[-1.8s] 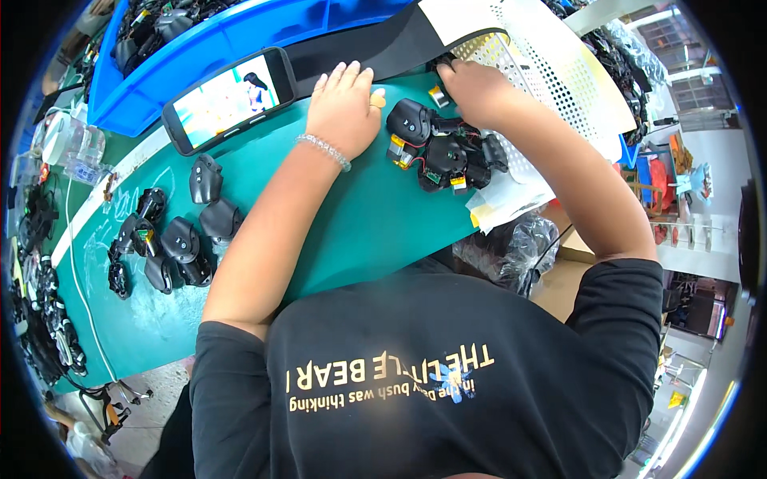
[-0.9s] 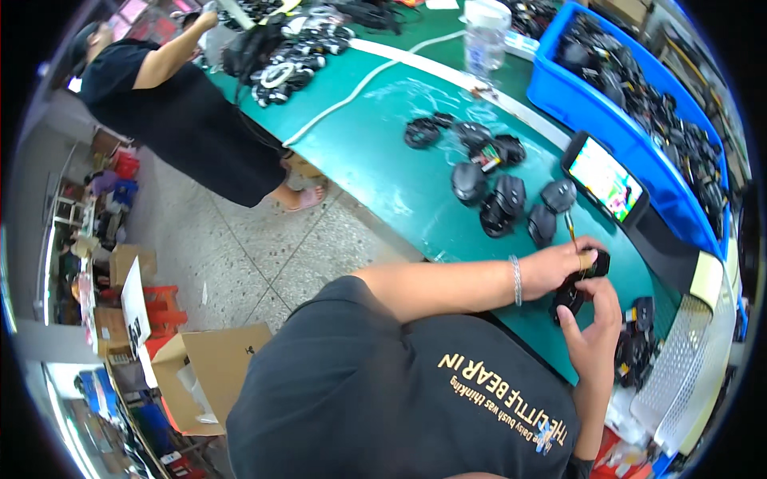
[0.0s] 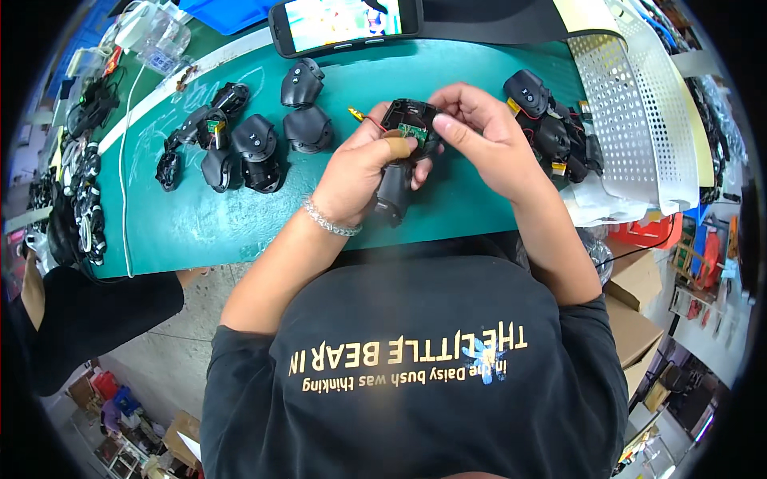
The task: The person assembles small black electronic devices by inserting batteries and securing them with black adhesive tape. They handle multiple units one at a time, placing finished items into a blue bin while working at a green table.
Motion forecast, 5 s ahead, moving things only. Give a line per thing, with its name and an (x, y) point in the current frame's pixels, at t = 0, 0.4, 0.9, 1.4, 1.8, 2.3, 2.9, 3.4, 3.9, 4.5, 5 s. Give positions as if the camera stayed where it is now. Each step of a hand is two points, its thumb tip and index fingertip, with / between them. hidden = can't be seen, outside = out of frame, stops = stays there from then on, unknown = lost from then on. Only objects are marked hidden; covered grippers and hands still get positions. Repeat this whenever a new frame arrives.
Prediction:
open black mouse shell with circuit board: (404, 150) (435, 145) (430, 135) (427, 131) (426, 151) (411, 165) stops
small silver battery with yellow end: (356, 114) (369, 126) (367, 114) (382, 119) (340, 94) (342, 91) (363, 91) (366, 88) stops
black foam tape sheet with yellow backing: (515, 17) (515, 17) (515, 17) (515, 17) (515, 17) (515, 28) (514, 26) (510, 29) stops
left hand: (411, 142)/(421, 117) (437, 165)/(441, 129) (436, 141)/(435, 119) (421, 118)/(444, 132) (362, 95)/(384, 89) (345, 86)/(387, 93) (351, 90)/(376, 102) (366, 92)/(387, 88) unknown
right hand: (438, 114)/(429, 114) (458, 113)/(460, 112) (454, 105)/(460, 96) (456, 104)/(456, 90) (448, 134)/(449, 117) (549, 44)/(563, 43) (537, 45)/(564, 46) (542, 49)/(558, 52) (549, 49)/(556, 49) (543, 52)/(554, 48) (547, 49)/(545, 40)

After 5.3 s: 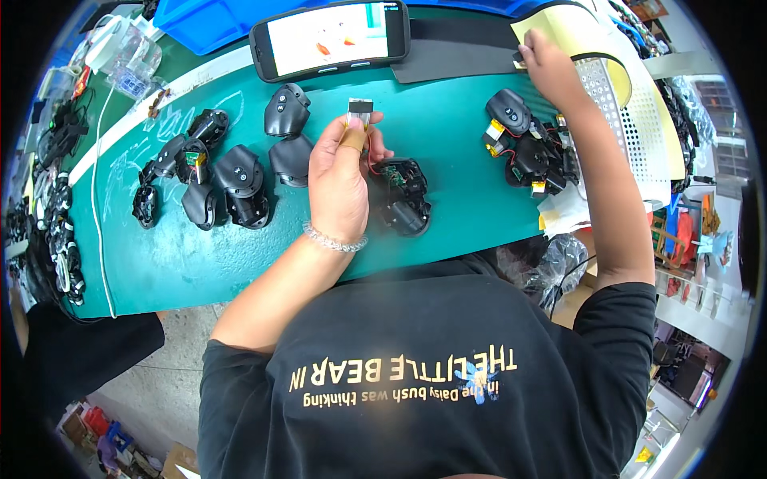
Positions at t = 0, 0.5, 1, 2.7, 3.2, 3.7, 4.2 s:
small silver battery with yellow end: (360, 113) (375, 116) (386, 125) (396, 145) (417, 149) (418, 169) (416, 188)
black foam tape strip: (520, 56) (398, 123) (406, 130) (406, 152) (417, 154) (420, 163) (423, 183)
left hand: (358, 119)/(380, 115) (379, 127)/(379, 122) (386, 141)/(380, 128) (393, 151)/(403, 143) (404, 161)/(401, 147) (392, 173)/(412, 150) (412, 186)/(428, 170)
right hand: (523, 46)/(530, 46) (406, 133)/(423, 123) (403, 139)/(426, 124) (417, 138)/(416, 139) (403, 161)/(417, 136) (432, 184)/(415, 142) (442, 196)/(422, 165)

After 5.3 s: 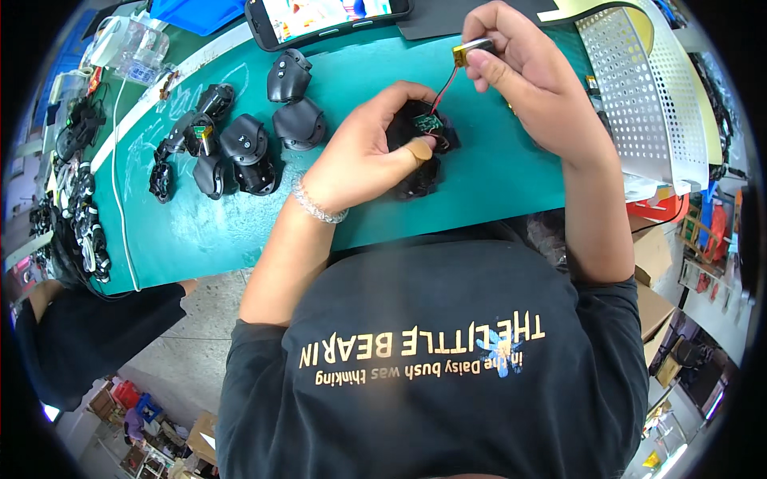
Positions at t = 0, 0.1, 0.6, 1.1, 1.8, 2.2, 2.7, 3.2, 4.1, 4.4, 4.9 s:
open black mouse shell with circuit board: (422, 144) (421, 145) (428, 129) (432, 139) (401, 90) (401, 90) (407, 96) (384, 90) (386, 82) (381, 80) (394, 90)
small silver battery with yellow end: (472, 50) (472, 48) (475, 56) (441, 57) (442, 55) (446, 36) hidden hidden (406, 46) (389, 68) (383, 55)
left hand: (435, 145)/(438, 105) (427, 132)/(428, 104) (413, 108)/(403, 87) (421, 119)/(405, 96) (379, 83)/(360, 76) (381, 86)/(360, 76) (388, 90)/(369, 81) (389, 87)/(366, 82) (380, 82)/(360, 79) (372, 79)/(354, 75) (379, 81)/(373, 73)
right hand: (468, 51)/(464, 41) (472, 47)/(470, 34) (451, 51)/(465, 55) (420, 59)/(425, 39) (425, 51)/(442, 41) (438, 44)/(437, 30) (435, 58)/(407, 43) (368, 62)/(377, 58) (384, 54)/(407, 39) (377, 82)/(390, 58) (383, 62)/(385, 49)

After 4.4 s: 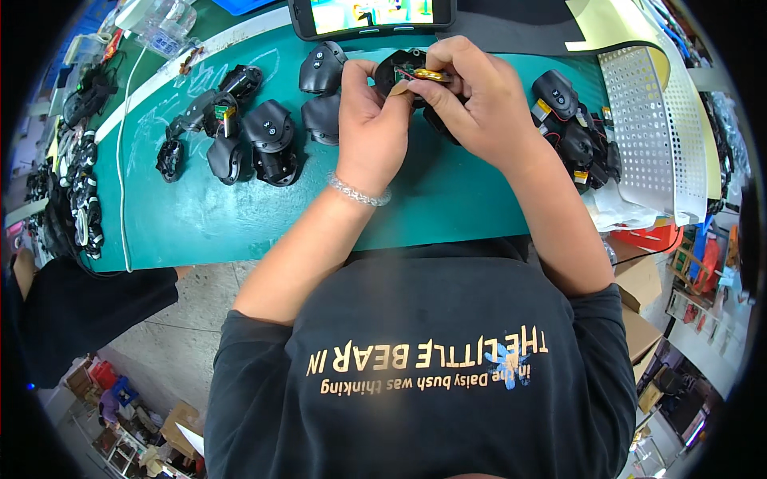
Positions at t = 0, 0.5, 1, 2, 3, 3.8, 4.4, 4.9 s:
open black mouse shell with circuit board: (416, 86) (428, 98) (436, 106) (438, 107) (438, 108) (429, 109) (430, 113) (436, 108)
small silver battery with yellow end: (431, 75) (426, 62) (425, 67) (432, 71) (433, 79) (426, 84) (427, 90) (438, 96)
left hand: (409, 83)/(390, 77) (416, 87)/(410, 78) (417, 89)/(421, 74) (423, 92)/(424, 79) (421, 106)/(423, 78) (435, 113)/(434, 94) (434, 119)/(433, 96) (439, 118)/(430, 99)
right hand: (417, 87)/(434, 66) (425, 69)/(428, 56) (435, 76)/(438, 66) (441, 78)/(449, 68) (454, 83)/(465, 72) (446, 94)/(455, 82) (444, 103)/(451, 89) (444, 102)/(451, 100)

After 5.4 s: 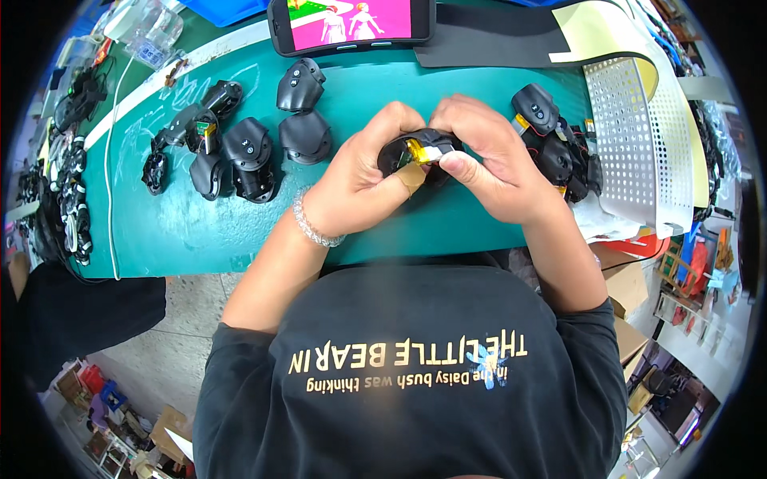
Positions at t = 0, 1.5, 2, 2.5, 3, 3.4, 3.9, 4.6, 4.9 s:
open black mouse shell with circuit board: (419, 153) (416, 129) (452, 135) (446, 139) (442, 142) (438, 145) (423, 147) stops
small silver battery with yellow end: (424, 151) (437, 119) (457, 91) (454, 98) (449, 103) (445, 108) (430, 115) stops
open black mouse shell with battery: (207, 160) (207, 160) (207, 160) (210, 193) (202, 195) stops
left hand: (418, 174)/(426, 144) (418, 140)/(399, 118) (226, 177)/(214, 152) (234, 203)/(207, 181) (215, 139)/(204, 119) (267, 185)/(254, 133) (313, 183)/(312, 131) unknown
right hand: (435, 158)/(440, 143) (413, 143)/(414, 111) (450, 100)/(430, 111) (444, 107)/(423, 115) (439, 110)/(417, 115) (434, 117)/(413, 113) (423, 121)/(406, 117) (417, 125)/(398, 122) (417, 122)/(398, 121)

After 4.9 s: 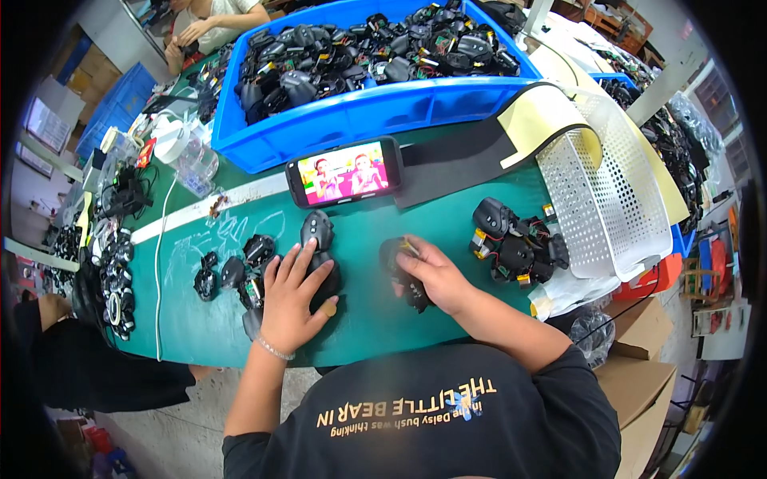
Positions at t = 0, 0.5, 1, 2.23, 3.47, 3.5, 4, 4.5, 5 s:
open black mouse shell with circuit board: (405, 271) (392, 264) (326, 248) (335, 233) (335, 233) (335, 233) (317, 233) (322, 272) (364, 319)
small silver battery with yellow end: (410, 247) (398, 244) (325, 243) (339, 224) (339, 224) (339, 224) (308, 219) hidden hidden
open black mouse shell with battery: (253, 307) (253, 307) (253, 307) (253, 307) (253, 307) (253, 307) (264, 327) (274, 319) hidden
black mouse shell with top buttons: (283, 285) (283, 285) (283, 285) (283, 285) (283, 285) (283, 285) (288, 286) (291, 286) (343, 306)
black mouse shell with top buttons: (320, 251) (320, 251) (320, 251) (320, 251) (320, 251) (320, 251) (300, 256) (283, 271) (332, 293)
left hand: (331, 302)/(327, 266) (330, 300)/(326, 267) (262, 297)/(240, 275) (263, 296)/(247, 279) (245, 292)/(222, 283) (241, 292)/(220, 286) (251, 276)/(243, 263) (289, 288)/(278, 269) (358, 345)/(355, 308)
right hand: (398, 254)/(387, 254) (385, 251)/(384, 242) (324, 262)/(325, 230) (448, 55)/(455, 36) (438, 60)/(445, 43) (428, 72)/(429, 54) (312, 270)/(317, 232) (300, 302)/(299, 259) (371, 350)/(343, 280)

